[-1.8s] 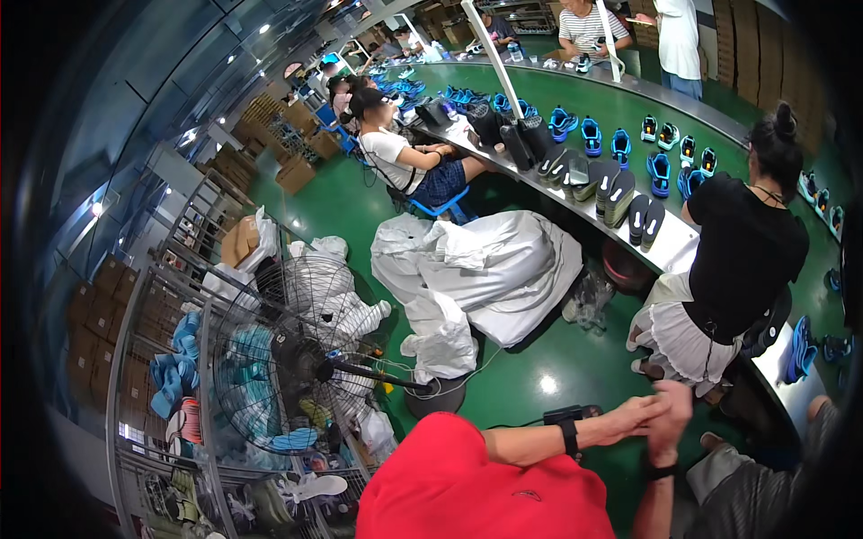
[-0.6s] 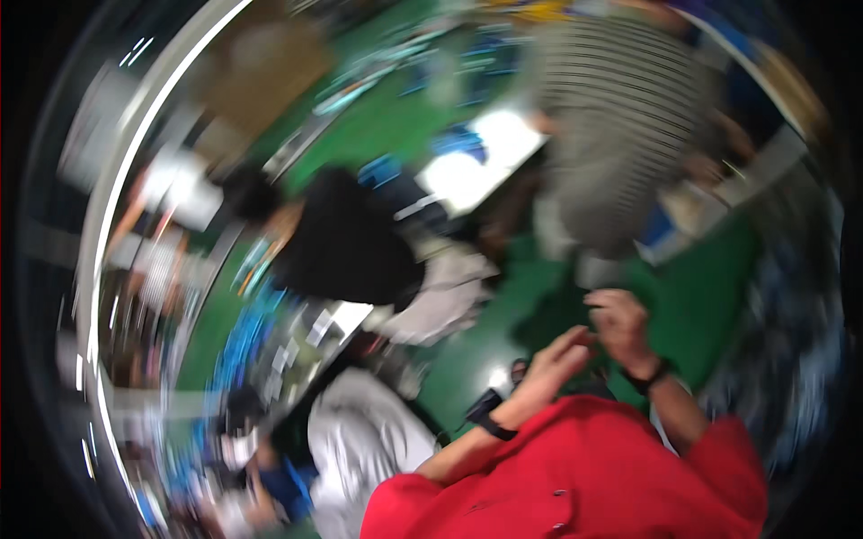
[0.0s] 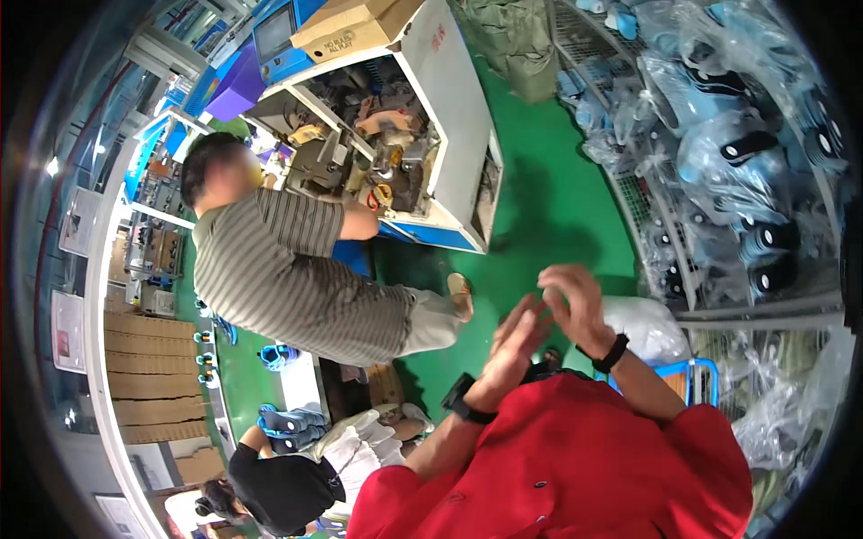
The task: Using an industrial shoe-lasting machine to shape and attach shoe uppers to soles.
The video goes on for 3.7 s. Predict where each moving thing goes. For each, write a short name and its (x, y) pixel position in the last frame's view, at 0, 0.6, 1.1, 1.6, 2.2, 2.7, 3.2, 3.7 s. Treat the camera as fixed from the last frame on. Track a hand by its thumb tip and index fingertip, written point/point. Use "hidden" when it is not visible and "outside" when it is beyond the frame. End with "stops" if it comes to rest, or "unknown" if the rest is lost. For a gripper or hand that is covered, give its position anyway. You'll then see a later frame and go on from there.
left hand: (532, 318)/(542, 305) (538, 111)/(556, 122) (512, 55)/(522, 65) (472, 22)/(478, 29) outside outside outside outside
right hand: (550, 292)/(550, 292) (589, 135)/(592, 137) (500, 66)/(501, 70) (468, 34)/(473, 36) (509, 15)/(514, 17) outside outside outside

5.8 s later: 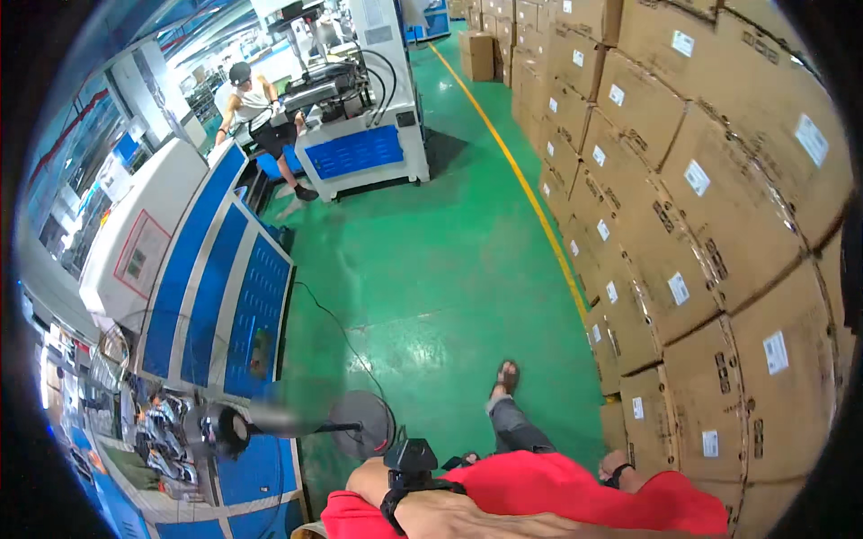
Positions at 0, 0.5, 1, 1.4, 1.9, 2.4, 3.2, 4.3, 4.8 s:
left hand: outside/(469, 523) (432, 111)/(508, 118) (436, 22)/(468, 27) outside/(493, 0) (471, 2)/(472, 3) (475, 26)/(478, 29) (417, 66)/(417, 69) (402, 48)/(402, 51) (397, 36)/(395, 39)
right hand: (596, 462)/(597, 467) (523, 245)/(521, 248) (538, 206)/(541, 210) (544, 185)/(546, 192) (496, 74)/(495, 75) (514, 101)/(515, 104) (445, 32)/(446, 33) (416, 24)/(418, 26) (445, 48)/(447, 49)

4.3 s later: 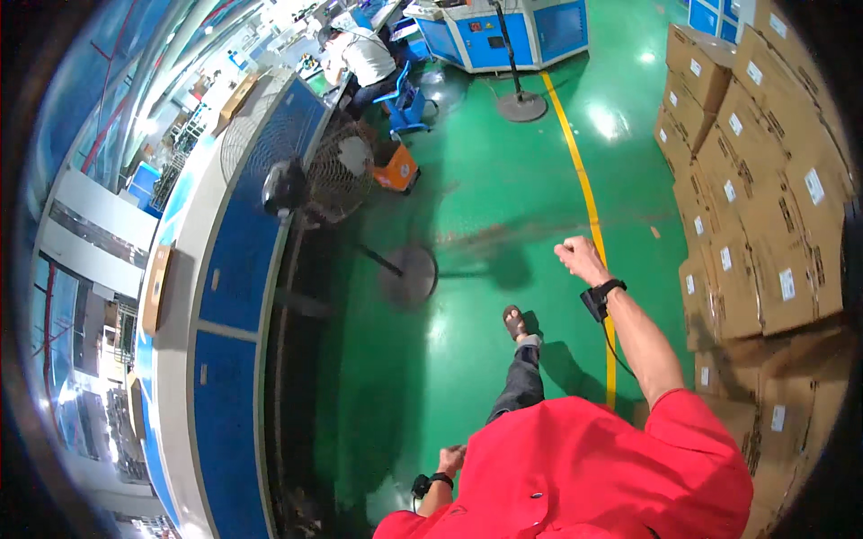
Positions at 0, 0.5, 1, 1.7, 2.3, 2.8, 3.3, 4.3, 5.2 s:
left hand: (463, 443)/(463, 442) (467, 225)/(463, 230) (450, 149)/(446, 159) (418, 99)/(418, 105) (426, 38)/(425, 42) (400, 12)/(397, 13) (365, 5)/(358, 4) stops
right hand: (560, 256)/(571, 268) (632, 339)/(637, 341) (532, 111)/(533, 113) (477, 72)/(478, 75) (434, 33)/(433, 35) (443, 17)/(443, 19) (416, 11)/(416, 13) (404, 6)/(404, 8) (398, 8)/(398, 11)

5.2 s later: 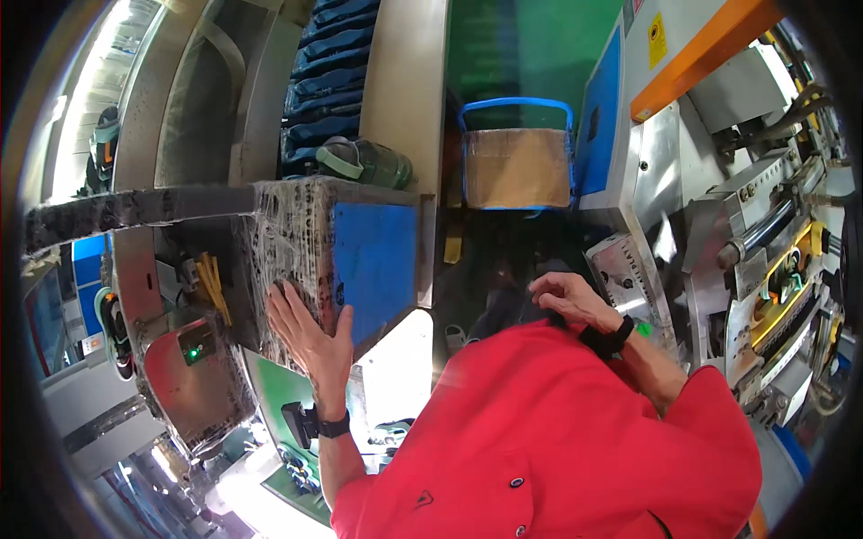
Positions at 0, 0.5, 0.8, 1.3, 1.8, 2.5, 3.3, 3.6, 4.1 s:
black and mint sneaker: (115, 331) (115, 331) (115, 331) (115, 331) (115, 331) (115, 331) (89, 346) hidden (741, 373)
left hand: (342, 308)/(286, 280) (346, 315)/(298, 282) (349, 315)/(302, 283) (345, 312)/(295, 282) (335, 302)/(289, 273) (362, 342)/(311, 308) (352, 375)/(311, 334) (213, 451)/(179, 356) (718, 396)/(725, 356)
right hand: (541, 301)/(534, 292) (532, 329)/(528, 319) (533, 329)/(529, 320) (548, 323)/(542, 313) (572, 315)/(566, 310) (162, 295)/(150, 280) (97, 343)/(69, 349) unknown

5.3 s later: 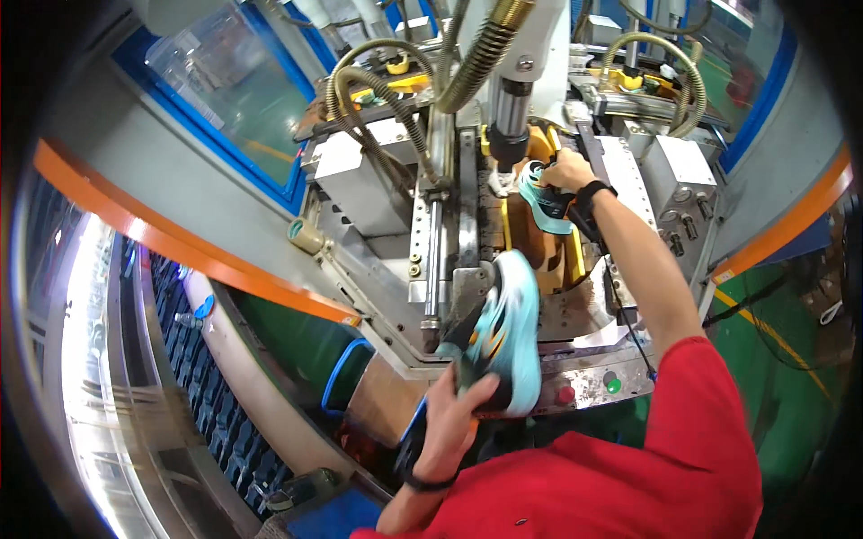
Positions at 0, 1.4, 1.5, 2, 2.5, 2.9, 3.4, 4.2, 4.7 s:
black and mint sneaker: (496, 337) hidden hidden hidden hidden hidden (552, 146) hidden hidden
black and mint sneaker: (545, 197) outside outside outside hidden hidden hidden hidden hidden
black and mint sneaker: outside outside outside outside (188, 538) (320, 506) (673, 303) (668, 187) (562, 213)
black and mint sneaker: hidden hidden hidden hidden hidden hidden (720, 214) (615, 221) (478, 453)
left hand: (495, 377)/(484, 353) outside outside outside outside outside (676, 314)/(653, 288) (608, 228)/(605, 225) (480, 492)/(457, 481)
right hand: (548, 178)/(564, 167) (227, 538)/(216, 538) unknown

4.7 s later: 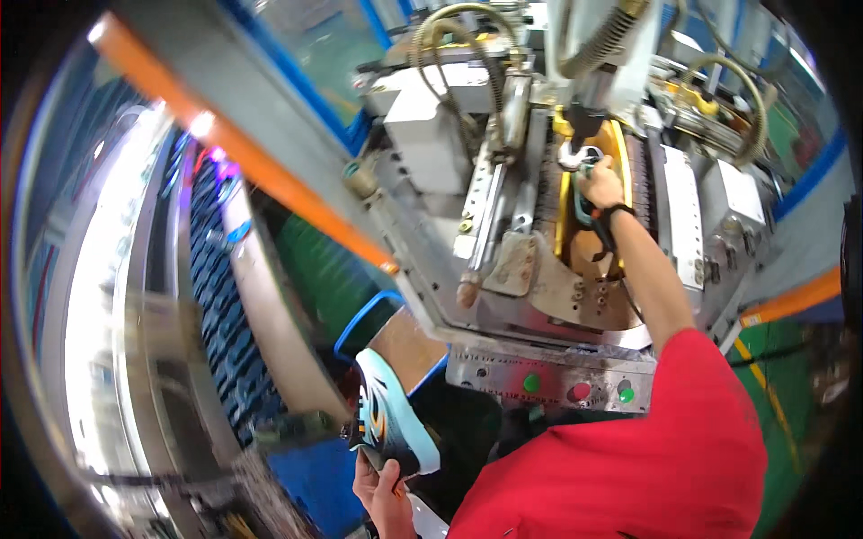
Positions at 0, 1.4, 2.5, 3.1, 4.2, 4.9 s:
black and mint sneaker: (392, 418) outside hidden hidden hidden hidden
black and mint sneaker: hidden outside hidden (233, 538) hidden hidden
black and mint sneaker: outside outside outside hidden (577, 513) (775, 274)
black and mint sneaker: hidden hidden hidden hidden (763, 302) (614, 177)
left hand: (394, 464)/(378, 443) outside outside unknown
right hand: (586, 180)/(604, 167) outside unknown

